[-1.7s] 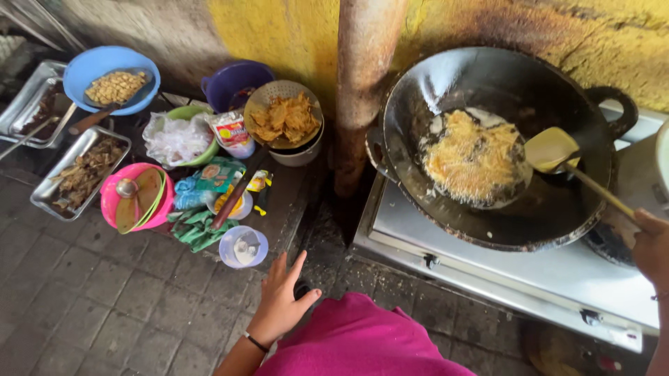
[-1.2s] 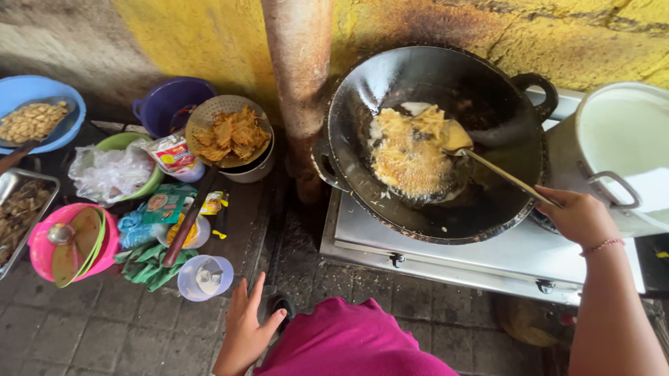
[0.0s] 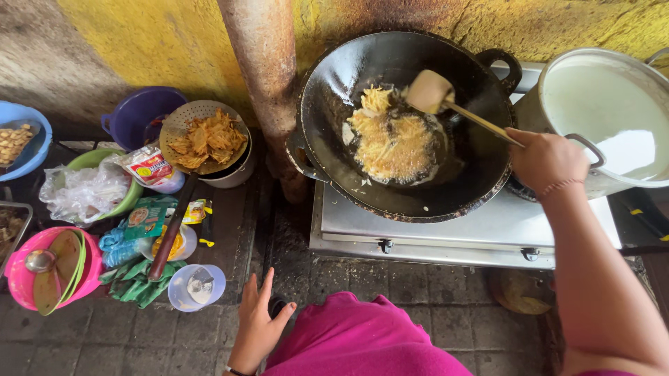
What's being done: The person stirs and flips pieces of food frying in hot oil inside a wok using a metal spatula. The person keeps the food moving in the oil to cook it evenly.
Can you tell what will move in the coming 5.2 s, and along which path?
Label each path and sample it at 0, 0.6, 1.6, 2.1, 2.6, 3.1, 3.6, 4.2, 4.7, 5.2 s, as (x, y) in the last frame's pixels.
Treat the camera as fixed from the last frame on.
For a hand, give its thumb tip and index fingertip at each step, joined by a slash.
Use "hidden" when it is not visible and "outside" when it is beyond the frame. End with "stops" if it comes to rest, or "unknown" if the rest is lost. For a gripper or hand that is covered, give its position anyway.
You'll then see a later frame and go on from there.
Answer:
long metal spatula: (468, 116) (477, 166) (489, 165) (486, 173) (490, 176) (438, 167) (406, 155) (403, 161) (409, 145) (427, 166)
batch of golden battered fritters: (393, 140) (396, 139) (393, 138) (387, 139) (397, 136) (399, 140) (409, 134) (407, 136) (414, 134) (410, 138)
left hand: (293, 305)/(268, 269) (291, 302)/(267, 266) (297, 308)/(273, 269) (297, 310)/(271, 272) (291, 308)/(258, 282) (289, 302)/(251, 274) (277, 303)/(242, 271) (252, 289)/(222, 252) (243, 288)/(217, 251) (248, 285)/(222, 246)
right hand: (512, 146)/(511, 135) (518, 192)/(518, 178) (534, 202)/(538, 188) (545, 220)/(553, 202) (548, 229)/(557, 210) (500, 216)/(498, 196) (464, 189)/(456, 176) (455, 201)/(451, 188) (447, 183)/(451, 172) (479, 197)/(476, 186)

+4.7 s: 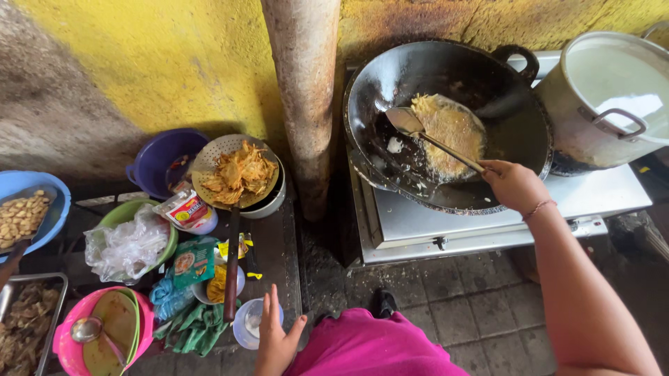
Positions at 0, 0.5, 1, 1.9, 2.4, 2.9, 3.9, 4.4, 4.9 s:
long metal spatula: (439, 145) (462, 162) (509, 168) (522, 180) (466, 187) (443, 171) (432, 155) (448, 162) (455, 163)
batch of golden battered fritters: (450, 134) (451, 139) (437, 135) (448, 122) (437, 128) (433, 127) (440, 131) (442, 132) (442, 138)
left hand: (306, 315)/(272, 282) (311, 310)/(277, 276) (316, 303)/(281, 270) (313, 306)/(281, 271) (314, 308)/(283, 272) (314, 310)/(281, 276) (314, 310)/(283, 275) stops
right hand: (485, 174)/(483, 164) (522, 182)/(513, 172) (572, 211)/(571, 194) (583, 232)/(581, 224) (543, 231)/(535, 215) (494, 198)/(486, 185) (476, 195)/(475, 181) (494, 205)/(493, 191) (504, 221)/(502, 202)

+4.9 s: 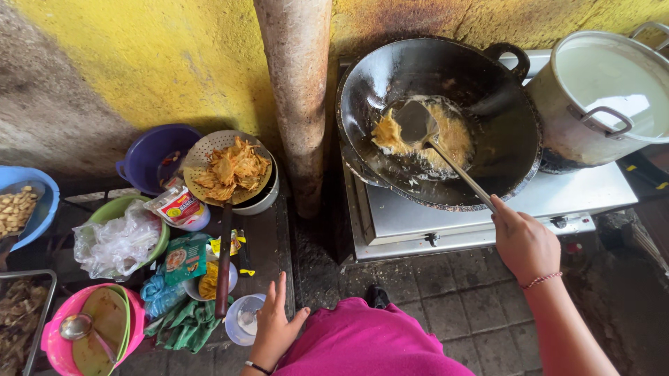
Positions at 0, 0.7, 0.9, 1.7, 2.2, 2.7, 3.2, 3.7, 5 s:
long metal spatula: (447, 160) (446, 146) (432, 151) (477, 174) (477, 189) (473, 191) (449, 185) (439, 174) (420, 163)
batch of golden battered fritters: (435, 135) (438, 134) (436, 136) (429, 133) (429, 127) (429, 128) (425, 124) (426, 127) (430, 127)
left hand: (309, 308)/(280, 271) (310, 310)/(280, 272) (309, 312)/(279, 274) (310, 309)/(284, 271) (309, 309)/(281, 271) (311, 298)/(290, 263) (333, 289)/(318, 253) (330, 293)/(315, 258) (333, 296)/(318, 260)
right hand: (494, 217)/(493, 198) (482, 191)/(482, 174) (479, 196)/(477, 178) (543, 236)/(538, 215) (540, 235)/(534, 218) (552, 218)/(542, 210) (512, 215)/(505, 206) (486, 206)/(483, 195) (464, 207)/(463, 195)

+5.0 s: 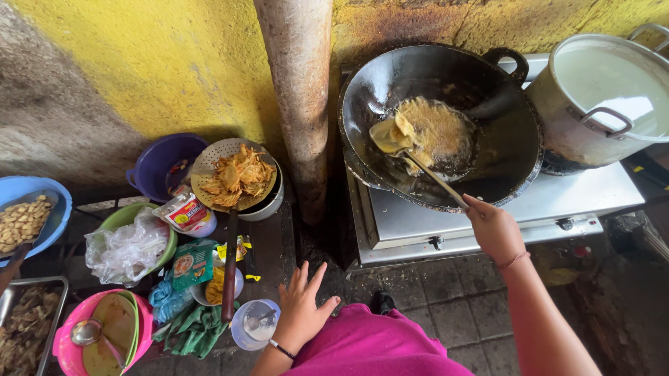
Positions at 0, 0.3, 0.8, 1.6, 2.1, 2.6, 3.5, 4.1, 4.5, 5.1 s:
long metal spatula: (422, 167) (424, 173) (425, 178) (486, 182) (499, 155) (504, 156) (496, 129) (479, 145) (486, 142) (485, 139)
batch of golden battered fritters: (432, 132) (429, 130) (431, 132) (423, 133) (419, 138) (416, 146) (411, 140) (413, 138) stops
left hand: (338, 301)/(323, 264) (338, 300)/(323, 264) (339, 300)/(325, 264) (345, 300)/(324, 265) (385, 316)/(359, 282) (381, 324)/(352, 293) (385, 343)/(352, 317) (366, 360)/(334, 331) stops
right hand: (468, 210)/(466, 198) (471, 209)/(466, 198) (481, 212)/(473, 204) (548, 228)/(548, 212) (552, 195)/(548, 178) (574, 199)/(569, 186) (544, 157)/(540, 147) (530, 167)/(521, 161) (535, 167)/(528, 160) (534, 163)/(528, 155)

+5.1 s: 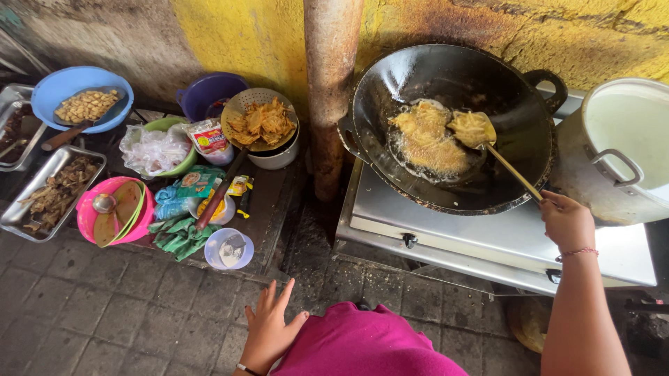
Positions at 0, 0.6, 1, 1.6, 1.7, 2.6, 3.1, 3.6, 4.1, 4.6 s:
long metal spatula: (502, 161) (535, 158) (521, 183) (480, 196) (480, 195) (484, 197) (469, 190) (486, 172) (482, 164) (483, 162)
left hand: (307, 314)/(290, 280) (327, 309)/(310, 272) (329, 304)/(313, 269) (330, 301)/(316, 264) (330, 301)/(316, 264) (334, 301)/(319, 266) (333, 302)/(319, 266) (363, 293)/(347, 255) (374, 297)/(358, 260) (372, 298)/(357, 261)
right hand: (542, 199)/(542, 191) (584, 202)/(584, 192) (581, 208)/(578, 202) (549, 225)/(540, 217) (550, 226)/(541, 217) (574, 231)/(560, 224) (544, 219)/(532, 214) (530, 242)/(516, 242) (493, 249)/(492, 262) (498, 249)/(494, 263)

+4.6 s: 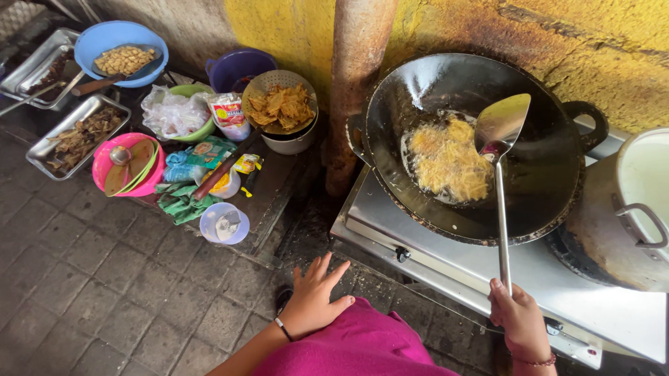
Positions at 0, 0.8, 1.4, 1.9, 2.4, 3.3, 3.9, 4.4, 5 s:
long metal spatula: (500, 188) (497, 199) (499, 205) (475, 189) (439, 183) (486, 189) (504, 199) (524, 214) (495, 194)
batch of golden battered fritters: (451, 158) (452, 158) (451, 157) (452, 156) (464, 157) (453, 155) stops
left hand: (352, 301)/(346, 262) (351, 300)/(345, 262) (349, 302)/(342, 265) (310, 295)/(303, 255) (272, 293)/(267, 255) (274, 291)/(269, 255) (284, 296)/(280, 258) (296, 299)/(292, 261) (296, 299)/(289, 262)
right hand: (496, 282)/(489, 295) (518, 283)/(502, 275) (521, 283)/(513, 274) (497, 267)/(491, 261) (454, 237)/(456, 236) (495, 249)/(501, 240) (525, 274)/(530, 261) (546, 289)/(550, 278) (519, 261)/(522, 249)

